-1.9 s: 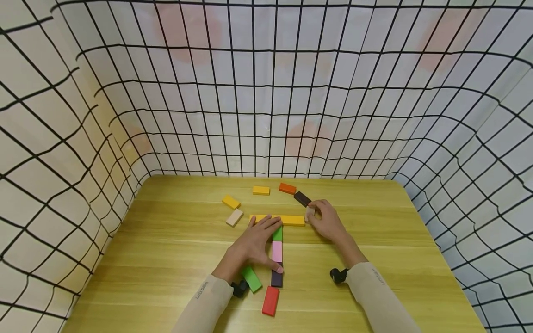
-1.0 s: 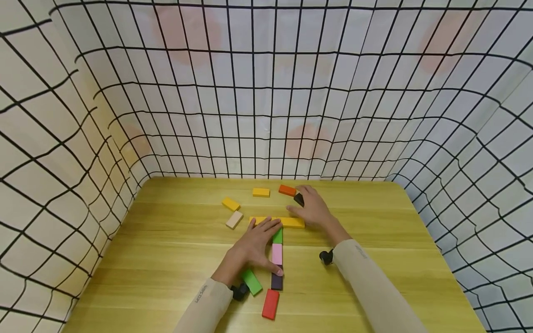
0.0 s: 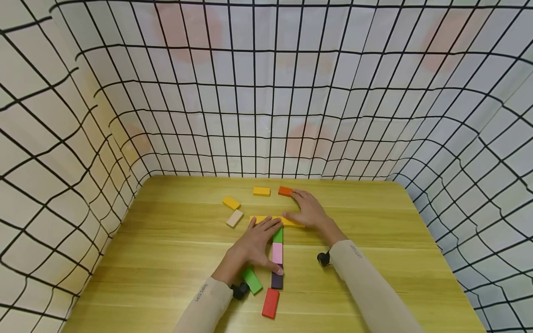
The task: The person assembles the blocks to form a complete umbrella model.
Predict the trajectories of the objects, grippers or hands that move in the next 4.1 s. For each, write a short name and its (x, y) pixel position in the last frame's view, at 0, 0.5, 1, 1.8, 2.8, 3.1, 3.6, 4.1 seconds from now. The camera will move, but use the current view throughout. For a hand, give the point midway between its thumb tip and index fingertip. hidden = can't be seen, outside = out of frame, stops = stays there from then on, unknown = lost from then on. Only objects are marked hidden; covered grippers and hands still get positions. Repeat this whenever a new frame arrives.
right hand: (290, 202) (291, 203) (291, 203) (300, 207) stops

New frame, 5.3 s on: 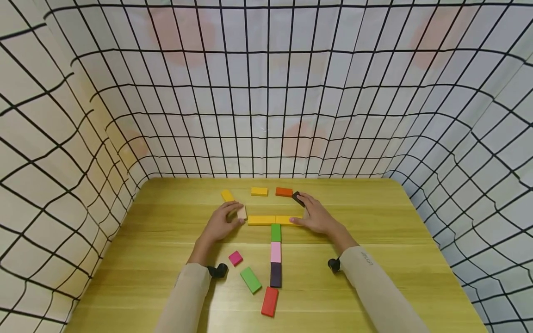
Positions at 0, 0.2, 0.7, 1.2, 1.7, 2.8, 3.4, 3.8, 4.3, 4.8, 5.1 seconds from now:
short yellow block: (227, 196) (227, 196) (227, 196) (227, 196) (227, 196) (225, 198) (225, 199) (227, 198) (247, 196) (254, 196) (255, 195)
left hand: (248, 212) (247, 214) (248, 215) (248, 215) (247, 213) (231, 197) (231, 198) (234, 197) (253, 197) (259, 197) (257, 196)

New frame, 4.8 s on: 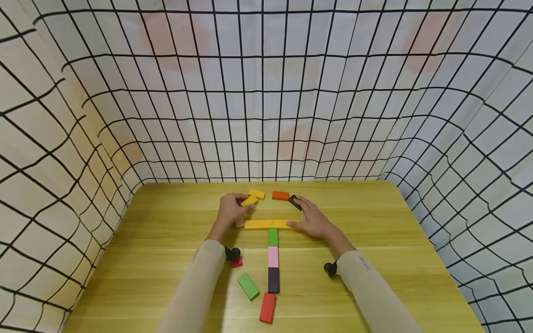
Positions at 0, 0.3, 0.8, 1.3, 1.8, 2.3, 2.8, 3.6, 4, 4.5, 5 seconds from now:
left hand: (255, 201) (253, 200) (252, 200) (250, 201) (249, 201) (249, 202) (249, 202) (257, 196) (264, 197) (263, 193) (268, 202)

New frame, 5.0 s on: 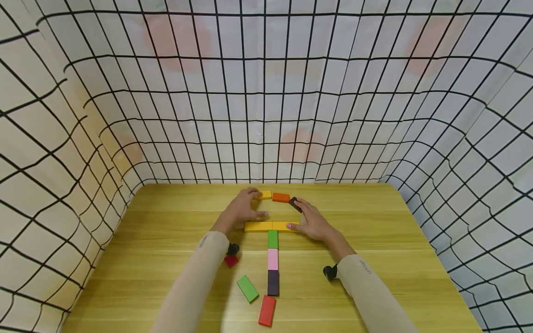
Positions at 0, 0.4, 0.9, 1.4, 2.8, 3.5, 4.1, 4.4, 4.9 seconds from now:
left hand: (268, 204) (268, 207) (269, 208) (268, 209) (255, 216) (254, 212) (245, 229) (250, 246) (260, 271)
right hand: (295, 212) (295, 213) (295, 212) (295, 212) (295, 212) (297, 210) (294, 232) (281, 251) (275, 262)

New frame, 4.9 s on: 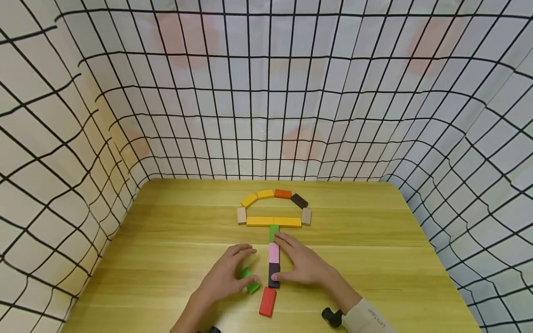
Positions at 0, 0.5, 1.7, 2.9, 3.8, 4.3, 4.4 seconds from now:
left hand: (261, 263) (273, 282) (271, 298) (273, 297) stops

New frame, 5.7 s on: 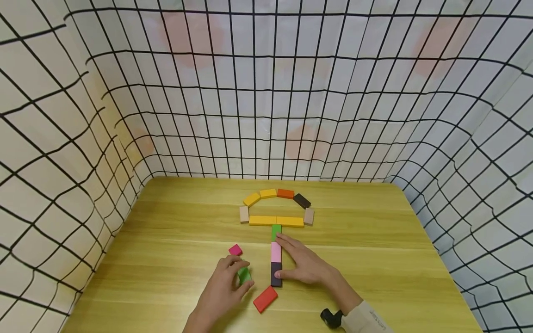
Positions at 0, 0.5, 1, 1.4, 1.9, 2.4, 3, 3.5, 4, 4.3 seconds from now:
green block: (244, 275) (244, 274) (243, 277) (243, 280) (244, 284) (244, 286) (245, 288) (245, 289) (245, 289) (247, 295)
left hand: (256, 274) (251, 275) (252, 276) (253, 278) (254, 284) (255, 288) (256, 288) (257, 290) (258, 288) (250, 274)

